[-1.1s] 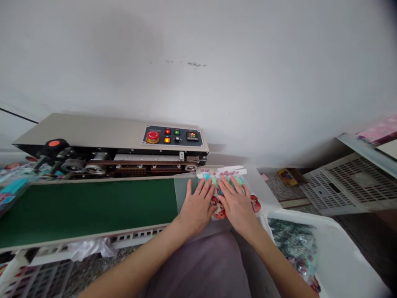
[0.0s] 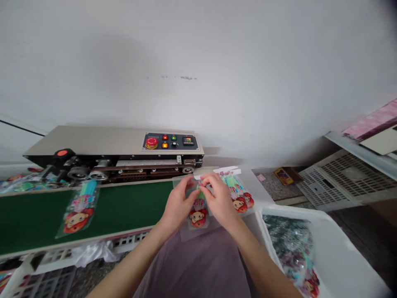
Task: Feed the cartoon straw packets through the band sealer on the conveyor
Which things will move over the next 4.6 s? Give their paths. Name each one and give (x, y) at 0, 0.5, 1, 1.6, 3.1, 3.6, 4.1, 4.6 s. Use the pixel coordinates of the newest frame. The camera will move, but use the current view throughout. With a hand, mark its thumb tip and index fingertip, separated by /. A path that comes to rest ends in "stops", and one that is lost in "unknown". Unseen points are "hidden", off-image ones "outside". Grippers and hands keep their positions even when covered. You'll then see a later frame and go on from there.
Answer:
cartoon straw packet: (198, 207) (204, 205) (202, 195) (179, 195) hidden hidden hidden hidden
cartoon straw packet: hidden hidden (224, 192) (209, 192) (200, 194) (200, 192) (186, 192) (119, 204)
cartoon straw packet: hidden hidden hidden hidden hidden (215, 194) (209, 190) (206, 192)
left hand: (197, 191)/(196, 182) (199, 195)/(203, 187) (206, 199)/(207, 185) (191, 194)/(189, 181) (206, 204)/(205, 187) (205, 204)/(205, 187) (193, 199)/(191, 185) (211, 202)/(212, 186)
right hand: (204, 185)/(202, 186) (209, 180)/(207, 185) (229, 194)/(228, 181) (197, 190)/(203, 177) (209, 181)/(200, 175) (213, 183)/(203, 174) (203, 188)/(205, 176) (216, 189)/(215, 181)

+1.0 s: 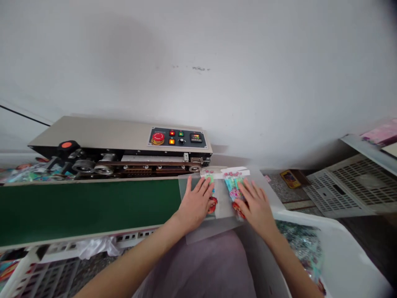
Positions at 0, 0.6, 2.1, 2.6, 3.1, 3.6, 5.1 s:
cartoon straw packet: (210, 195) (186, 194) hidden hidden hidden hidden hidden
cartoon straw packet: (234, 195) (217, 193) (208, 195) (208, 193) (193, 192) (124, 201) hidden
cartoon straw packet: hidden hidden hidden (223, 196) (218, 192) (216, 195) (38, 204)
left hand: (213, 200)/(215, 186) (199, 194)/(196, 181) (214, 206)/(213, 187) (213, 206)/(213, 187) (200, 199)/(198, 184) (219, 204)/(221, 187) (225, 202)/(222, 187)
right hand: (238, 197)/(238, 182) (204, 190)/(211, 177) (217, 182)/(208, 174) (221, 183)/(211, 174) (211, 188)/(213, 176) (225, 191)/(223, 181) (237, 191)/(239, 181)

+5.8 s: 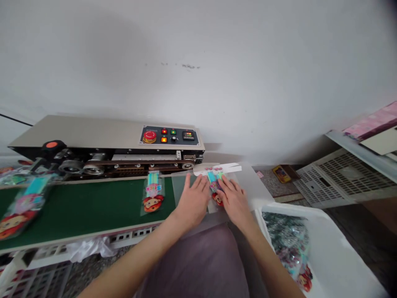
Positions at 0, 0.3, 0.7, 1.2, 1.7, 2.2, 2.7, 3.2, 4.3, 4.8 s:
cartoon straw packet: (215, 189) (214, 191) (195, 190) (131, 197) (131, 197) hidden hidden hidden hidden hidden
cartoon straw packet: hidden (224, 191) (213, 190) (209, 191) (181, 191) (117, 203) hidden hidden hidden hidden
cartoon straw packet: hidden hidden (220, 191) (220, 191) (202, 190) (177, 189) hidden hidden hidden hidden
stack of cartoon straw packets: hidden hidden hidden hidden hidden hidden (299, 285) (299, 285) hidden (294, 276)
left hand: (212, 194)/(211, 183) (220, 200)/(220, 185) (194, 198)/(198, 184) (215, 200)/(215, 184) (182, 200)/(184, 184) (147, 265)/(162, 239) unknown
right hand: (220, 189)/(218, 180) (228, 190)/(226, 179) (215, 190)/(212, 178) (222, 190)/(219, 178) (203, 190)/(201, 178) (173, 195)/(180, 178) (315, 296)/outside (275, 293)/(282, 265) unknown

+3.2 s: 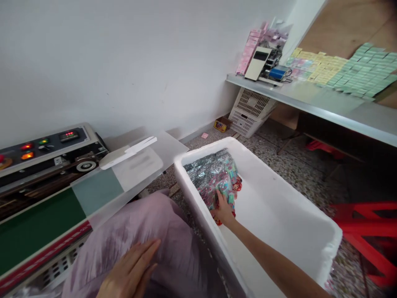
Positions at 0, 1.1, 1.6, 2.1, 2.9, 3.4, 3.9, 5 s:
stack of cartoon straw packets: (226, 192) hidden (229, 190) (228, 190) (226, 192) (233, 189) (228, 176) (96, 171)
left hand: (150, 267)/(159, 244) (135, 272)/(148, 246) (132, 270)/(144, 245) (150, 239)/(164, 219) (213, 191)/(213, 192) (214, 188)/(214, 182) (234, 187)/(225, 165) (96, 170)/(102, 162)

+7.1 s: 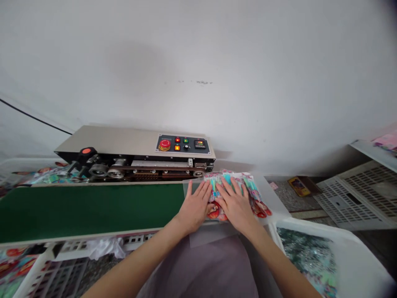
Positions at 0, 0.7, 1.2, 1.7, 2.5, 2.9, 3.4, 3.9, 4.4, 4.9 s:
stack of cartoon straw packets: (233, 196) (234, 197) (242, 197) stops
cartoon straw packet: (212, 199) (211, 199) (176, 196) (176, 196) hidden hidden hidden hidden hidden hidden
cartoon straw packet: hidden hidden (213, 198) (188, 198) (81, 201) (81, 201) hidden hidden hidden hidden
cartoon straw packet: hidden hidden hidden hidden (212, 200) (207, 198) (157, 199) (157, 199) hidden hidden
cartoon straw packet: hidden hidden hidden hidden (223, 203) (219, 204) (211, 198) (202, 196) (139, 199) (139, 199)
cartoon straw packet: hidden hidden hidden hidden hidden hidden hidden hidden (218, 198) (210, 198)
left hand: (213, 204)/(214, 187) (210, 202)/(213, 188) (206, 200)/(213, 188) (205, 200)/(202, 186) (214, 205)/(219, 191) (214, 202)/(213, 189) (217, 207)/(218, 191) (205, 202)/(205, 189) (223, 203)/(223, 189) (211, 203)/(216, 191)
right hand: (219, 197)/(216, 185) (221, 197)/(219, 186) (219, 198)/(217, 186) (217, 197)/(216, 185) (228, 198)/(223, 188) (222, 199)/(219, 187) (223, 197)/(222, 187) (217, 198)/(215, 187) (231, 200)/(227, 190) (226, 201)/(225, 187)

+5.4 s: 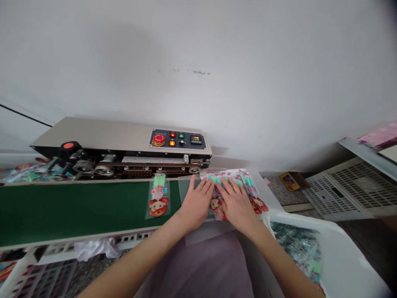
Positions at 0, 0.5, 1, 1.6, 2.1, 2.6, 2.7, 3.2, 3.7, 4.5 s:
cartoon straw packet: (213, 197) (204, 196) (154, 197) (154, 197) hidden hidden hidden hidden hidden hidden
cartoon straw packet: hidden hidden (215, 199) (206, 194) (197, 194) (130, 200) (130, 200) (130, 200) hidden hidden
cartoon straw packet: hidden hidden hidden hidden (208, 195) (199, 193) (193, 195) (125, 198) (125, 198) hidden
cartoon straw packet: hidden hidden hidden hidden hidden (212, 196) (208, 197) (200, 196) (137, 198) hidden
cartoon straw packet: hidden hidden hidden hidden hidden hidden hidden (213, 196) (206, 196) (103, 201)
cartoon straw packet: hidden hidden hidden hidden hidden hidden hidden hidden (218, 196) (193, 195)
left hand: (211, 199)/(215, 186) (206, 200)/(207, 186) (209, 197)/(214, 184) (211, 199)/(212, 185) (194, 198)/(197, 185) (205, 201)/(206, 186) (202, 198)/(200, 184) (205, 200)/(206, 185) (210, 203)/(211, 188) (202, 201)/(201, 187)
right hand: (223, 198)/(216, 185) (220, 198)/(215, 186) (217, 196)/(215, 183) (215, 207)/(214, 194) (207, 204)/(208, 188) (214, 198)/(213, 185) (213, 197)/(211, 184) (213, 199)/(213, 185) (217, 199)/(215, 186) (206, 196)/(209, 182)

